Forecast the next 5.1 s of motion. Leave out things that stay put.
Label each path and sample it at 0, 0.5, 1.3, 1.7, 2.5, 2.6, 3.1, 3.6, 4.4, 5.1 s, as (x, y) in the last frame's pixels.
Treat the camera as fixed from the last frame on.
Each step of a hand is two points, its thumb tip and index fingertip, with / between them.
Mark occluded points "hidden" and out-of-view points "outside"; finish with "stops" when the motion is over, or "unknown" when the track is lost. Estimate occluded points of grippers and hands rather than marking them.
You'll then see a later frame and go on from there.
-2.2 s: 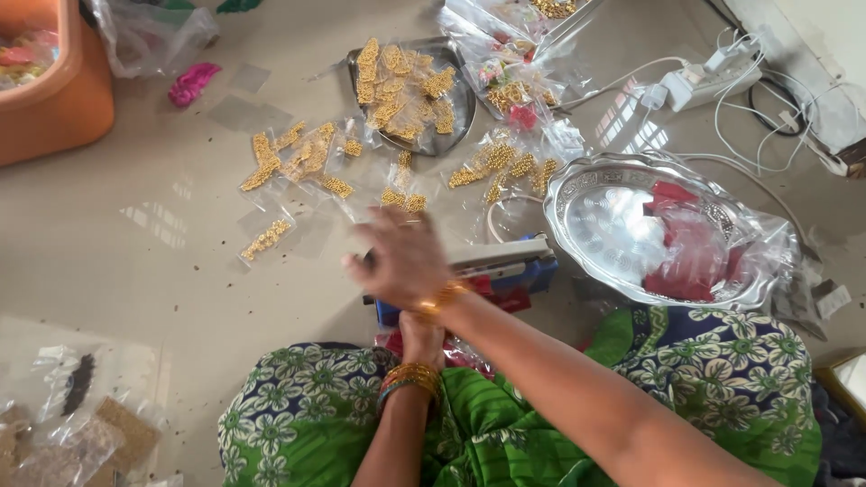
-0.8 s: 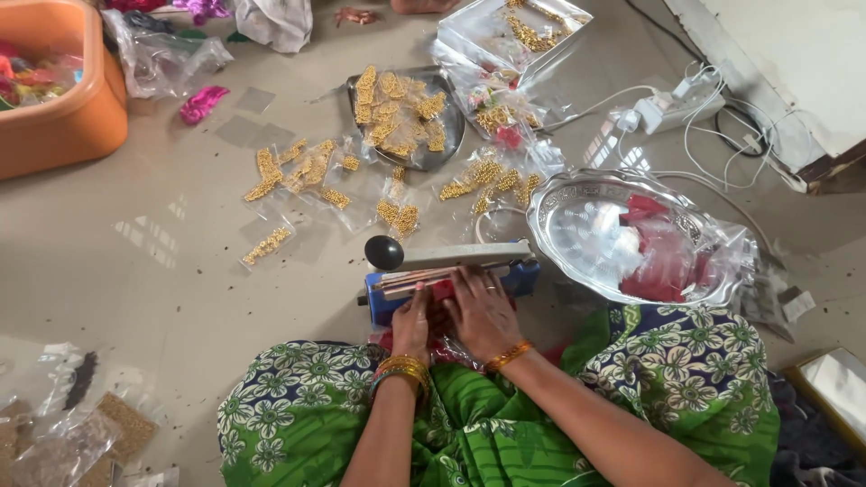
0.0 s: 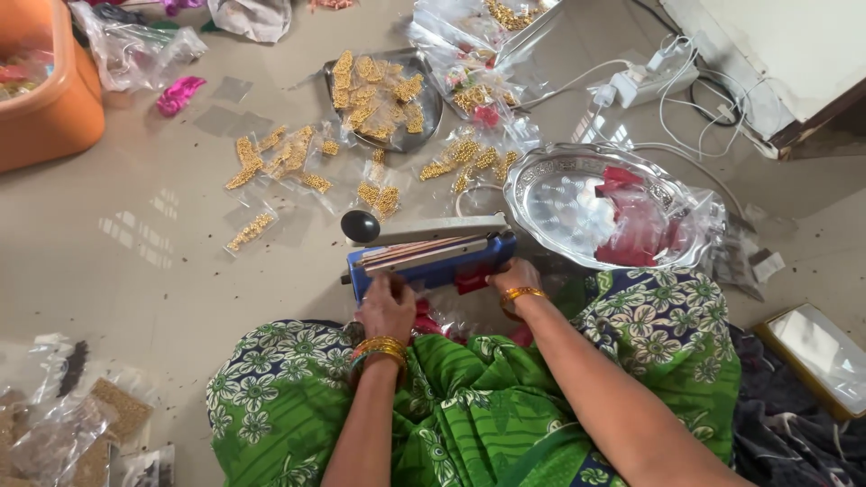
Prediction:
small clear packet with red contents: (472, 280) (466, 291) (453, 286) (441, 287) (449, 272) (451, 271) (447, 266) (426, 275) (434, 265) (415, 304)
left hand: (401, 286)/(393, 281) (426, 294)/(420, 289) (436, 287)/(420, 282) (419, 276)/(425, 283) (415, 279)/(421, 272) (414, 281)/(420, 274) (406, 283)/(413, 276) (420, 281)/(423, 274) (419, 259)/(418, 257) (400, 287)/(399, 287)
right hand: (487, 278)/(503, 272) (479, 285)/(489, 279) (464, 284)/(470, 280) (449, 273)/(454, 275) (310, 257)/(312, 223) (306, 256)/(315, 229) (310, 231)/(337, 231) (412, 279)/(415, 244) (489, 283)/(504, 274) (480, 271)/(483, 264)

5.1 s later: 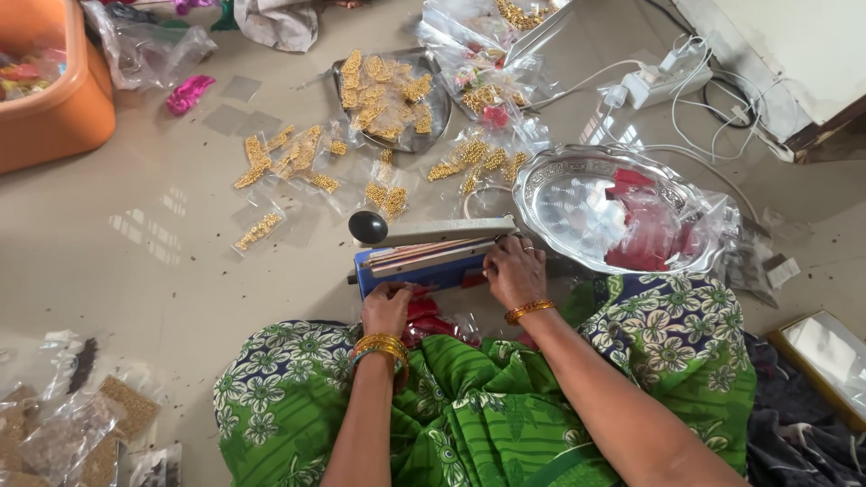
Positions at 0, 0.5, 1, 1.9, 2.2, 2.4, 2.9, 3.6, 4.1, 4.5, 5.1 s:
small clear packet with red contents: (475, 279) (443, 292) (444, 294) (451, 278) (453, 278) (449, 276) (455, 264) (442, 265) (442, 265) (437, 288) (443, 320)
bunch of red packets: (636, 254) (636, 254) (636, 254) (636, 254) (636, 254) (636, 254) (636, 254) (636, 254) (638, 249) (539, 262) (485, 299)
left hand: (406, 289)/(405, 289) (453, 288)/(427, 265) (426, 277)/(429, 283) (420, 276)/(428, 280) (406, 273)/(414, 273) (397, 274)/(404, 270) (401, 268)/(401, 258) (418, 265)/(425, 271) (419, 264)/(424, 269) (421, 280)/(426, 285) (427, 316)/(420, 301)
right hand: (486, 274)/(489, 266) (466, 278)/(465, 271) (453, 280)/(457, 284) (304, 260)/(319, 229) (309, 271)/(335, 254) (304, 266)/(334, 251) (358, 265)/(363, 215) (628, 233)/(650, 210) (639, 242)/(638, 235) (549, 254)/(535, 250) (495, 294)/(501, 275)

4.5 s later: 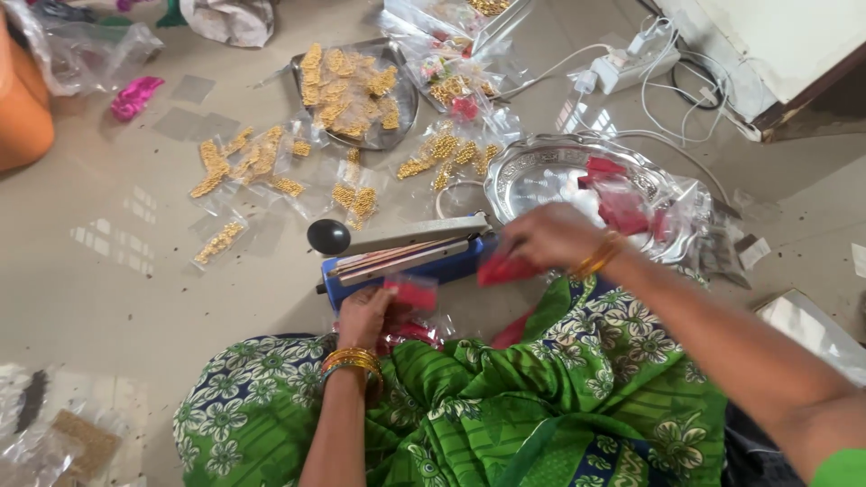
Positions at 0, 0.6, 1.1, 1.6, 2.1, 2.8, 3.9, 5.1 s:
small clear packet with red contents: (411, 294) (419, 325) hidden hidden hidden hidden hidden hidden
bunch of red packets: (509, 266) (459, 303) stops
small clear packet with red contents: hidden hidden (435, 305) (414, 292) (428, 276) (431, 270) hidden (420, 331)
left hand: (394, 286)/(400, 290) (403, 322)/(396, 307) (430, 293)/(435, 289) (389, 273)/(387, 280) (402, 278)/(406, 285) (390, 278)/(388, 268) (406, 298)/(402, 285) (389, 302)/(382, 297)
right hand: (521, 255)/(507, 252) (471, 295)/(476, 276) (445, 288)/(443, 281) (422, 278)/(425, 274) (436, 256)/(438, 256) (288, 259)/(294, 219) (364, 297)/(372, 246) (491, 286)/(488, 274)

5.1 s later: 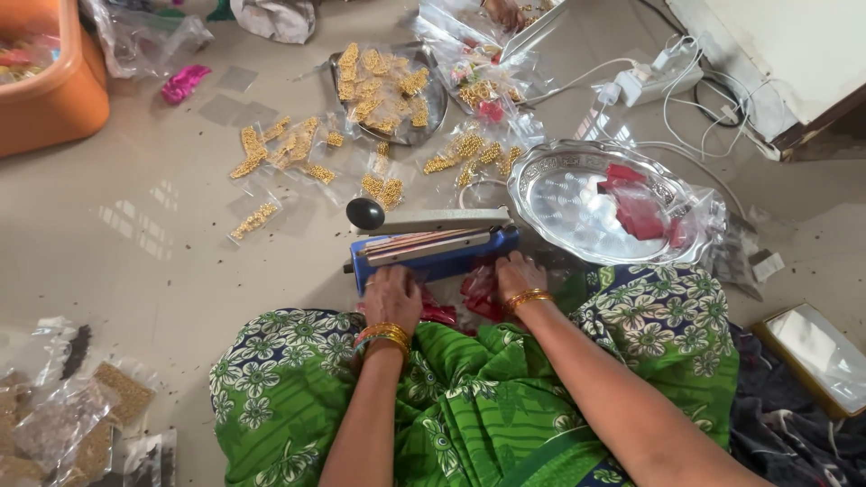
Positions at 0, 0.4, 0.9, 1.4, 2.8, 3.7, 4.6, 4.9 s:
small clear packet with red contents: hidden (480, 295) (450, 284) (439, 285) (440, 277) (449, 262) (454, 258) (433, 250)
left hand: (408, 283)/(401, 278) (453, 297)/(437, 260) (436, 268)/(443, 269) (430, 261)/(432, 257) (420, 262)/(422, 277) (420, 271)/(412, 265) (405, 266)/(414, 264) (419, 261)/(426, 265)
right hand: (504, 277)/(501, 266) (477, 285)/(476, 276) (456, 272)/(455, 273) (453, 279)/(450, 278) (449, 265)/(456, 266) (317, 257)/(333, 235) (364, 267)/(371, 216) (451, 268)/(453, 254)

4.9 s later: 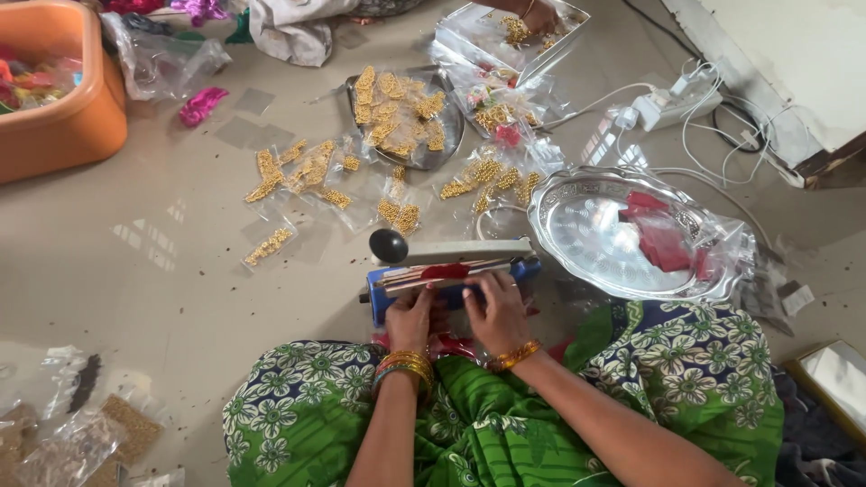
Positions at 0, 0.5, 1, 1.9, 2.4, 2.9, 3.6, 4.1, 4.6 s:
small clear packet with red contents: (445, 273) (445, 271) (447, 276) (444, 297) (453, 339) hidden hidden hidden hidden
small clear packet with red contents: hidden (498, 320) (498, 320) (502, 295) (466, 297) (468, 305) (464, 299) (460, 298) hidden
left hand: (430, 284)/(437, 288) (432, 270)/(433, 265) (431, 275)/(429, 274) (420, 292)/(414, 302) (450, 291)/(456, 292) (459, 307)/(451, 292) (443, 288)/(442, 303) (442, 294)/(445, 302) (435, 286)/(440, 298)
right hand: (464, 293)/(466, 278) (532, 284)/(531, 280) (514, 310)/(531, 289) (509, 285)/(512, 278) (475, 284)/(475, 276) (480, 306)/(481, 294) (471, 281)/(472, 278) (470, 272)/(477, 275) (412, 247)/(424, 228)

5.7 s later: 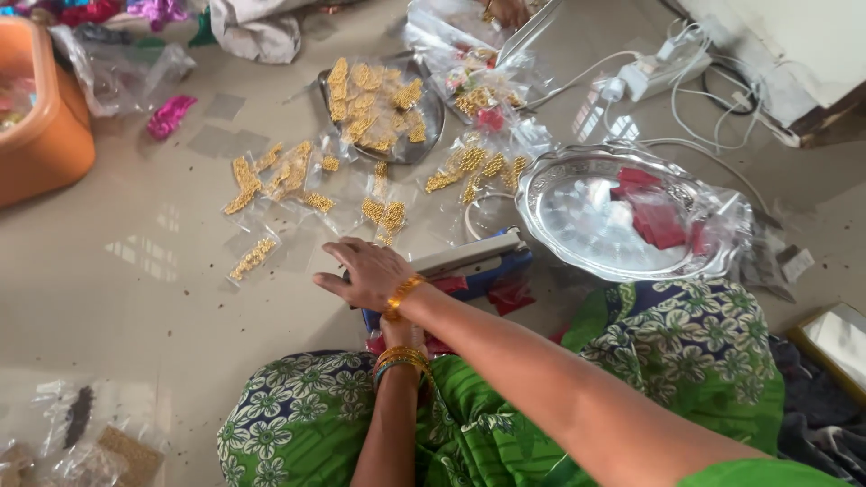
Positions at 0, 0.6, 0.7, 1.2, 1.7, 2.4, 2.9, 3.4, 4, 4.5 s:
small clear packet with red contents: (449, 284) (432, 296) (421, 302) (452, 311) (463, 345) hidden hidden hidden hidden hidden
small clear packet with red contents: (511, 295) (511, 295) (511, 295) (511, 295) (507, 300) (482, 301) (474, 305) (470, 306) (480, 322) (457, 314)
left hand: (384, 274)/(397, 259) (415, 291)/(427, 296) (397, 287)/(421, 306) (426, 294)/(425, 287) (446, 311)/(437, 304) (469, 315)/(466, 296) (462, 309)/(463, 290) (446, 315)/(443, 295) (461, 308)/(455, 295) (434, 294)/(433, 296)
right hand: (317, 282)/(331, 246) (435, 307)/(444, 271) (424, 315)/(424, 278) (538, 274)/(548, 272) (519, 288)/(525, 280) (494, 288)/(493, 284) (492, 285)/(487, 283) (490, 288)/(484, 283) (484, 301)/(478, 297) (465, 292)/(465, 292)

